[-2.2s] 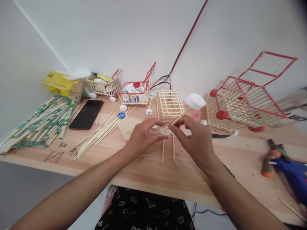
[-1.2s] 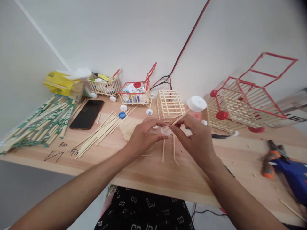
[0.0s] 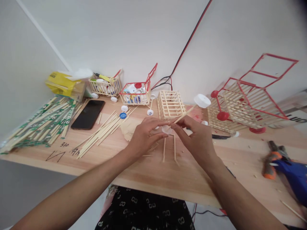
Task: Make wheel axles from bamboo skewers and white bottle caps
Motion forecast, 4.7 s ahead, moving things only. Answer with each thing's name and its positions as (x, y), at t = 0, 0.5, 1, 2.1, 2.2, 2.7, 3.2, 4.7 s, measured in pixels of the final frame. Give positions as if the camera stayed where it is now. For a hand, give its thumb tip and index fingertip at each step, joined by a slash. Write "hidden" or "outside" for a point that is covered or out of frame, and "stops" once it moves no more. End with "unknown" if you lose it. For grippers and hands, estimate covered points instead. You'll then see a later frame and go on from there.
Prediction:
bamboo skewer axle with white bottle cap wheels: (184, 116) (185, 115) (182, 117) (183, 119) (183, 120) (183, 118) (192, 112) (191, 112)
left hand: (169, 135)/(171, 124) (169, 136)/(168, 123) (169, 137)/(169, 126) (168, 136)/(169, 125) (168, 136)/(169, 125) (168, 136)/(169, 125) (170, 138)/(167, 117) (150, 120)/(152, 125)
right hand: (172, 125)/(172, 126) (173, 124)/(173, 126) (171, 126)/(173, 129) (171, 128)/(168, 126) (171, 128)/(168, 127) (171, 127)/(169, 126) (179, 117)/(178, 123) (179, 118)/(178, 124)

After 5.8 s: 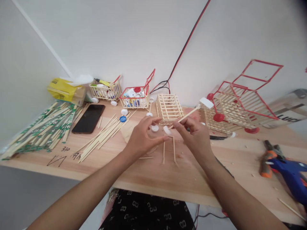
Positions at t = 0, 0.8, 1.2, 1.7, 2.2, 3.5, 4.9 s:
bamboo skewer axle with white bottle cap wheels: (187, 116) (178, 123) (177, 124) (181, 122) (182, 121) (180, 121) (178, 123)
left hand: (168, 137)/(163, 120) (166, 141)/(165, 129) (165, 139)/(166, 132) (165, 137)/(163, 129) stops
right hand: (174, 123)/(176, 129) (167, 130)/(170, 133) (167, 130)/(170, 134) (169, 129)/(169, 130) stops

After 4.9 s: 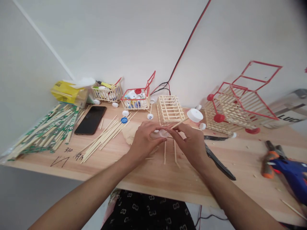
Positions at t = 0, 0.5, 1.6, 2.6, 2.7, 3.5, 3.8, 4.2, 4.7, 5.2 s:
bamboo skewer axle with white bottle cap wheels: (179, 124) (179, 123) (181, 120) (180, 122) (181, 122) (188, 116) stops
left hand: (166, 139)/(166, 129) (167, 139)/(167, 130) (168, 140)/(164, 126) (168, 139)/(166, 130) (168, 139)/(166, 130) (151, 124)/(157, 125) (152, 121)/(151, 134) (160, 127)/(161, 131) (152, 131)/(153, 134) (149, 131)/(150, 133)
right hand: (169, 130)/(169, 132) (168, 130)/(170, 133) (171, 127)/(172, 131) (170, 128)/(170, 131) (170, 128)/(170, 131) (177, 121)/(174, 126) (181, 118)/(178, 123) (177, 120)/(174, 125) (175, 123)/(174, 127) (176, 122)/(174, 127)

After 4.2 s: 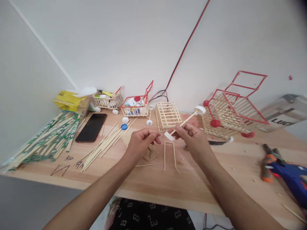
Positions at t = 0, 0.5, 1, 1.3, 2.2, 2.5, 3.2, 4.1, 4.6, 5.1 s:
bamboo skewer axle with white bottle cap wheels: (185, 122) (184, 124) (185, 123) (184, 122) (185, 122) (185, 122) (184, 123) (182, 126) (181, 128) (180, 129)
left hand: (159, 134)/(160, 137) (151, 137)/(153, 140) (149, 137)/(150, 139) (155, 131)/(155, 135) (158, 135)/(161, 135) (158, 134)/(159, 138) (152, 139)/(156, 141) (165, 144)/(165, 135) stops
right hand: (175, 126)/(173, 131) (174, 129)/(172, 133) (174, 128)/(173, 133) (174, 128)/(173, 132) (176, 126)/(174, 132) (175, 126)/(175, 133) (174, 128)/(174, 134) (171, 133)/(172, 137) (171, 134)/(170, 137) (170, 135)/(168, 137)

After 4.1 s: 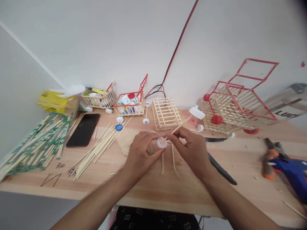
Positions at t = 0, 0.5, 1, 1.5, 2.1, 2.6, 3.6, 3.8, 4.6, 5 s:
bamboo skewer axle with white bottle cap wheels: (180, 127) (179, 129) (178, 131) (178, 131) (178, 134) (178, 134) stops
right hand: (168, 135)/(169, 139) (168, 137)/(168, 140) (167, 138)/(165, 140) (168, 138)/(169, 143) (169, 140)/(164, 140) (168, 141)/(164, 141) stops

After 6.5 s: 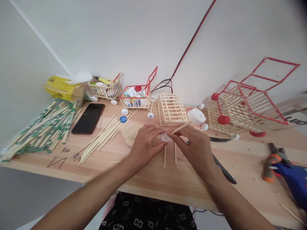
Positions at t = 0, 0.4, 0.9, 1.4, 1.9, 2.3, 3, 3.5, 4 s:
bamboo skewer axle with white bottle cap wheels: (181, 127) (182, 125) (181, 125) (180, 127) (178, 129) (178, 128) (184, 121) (182, 123) (183, 124)
right hand: (171, 134)/(170, 136) (171, 132)/(172, 135) (170, 133)/(169, 135) (170, 134)/(169, 136) (169, 135)/(167, 137) (169, 134)/(168, 138) (173, 128)/(173, 133) (169, 130)/(169, 134) (169, 131)/(169, 135)

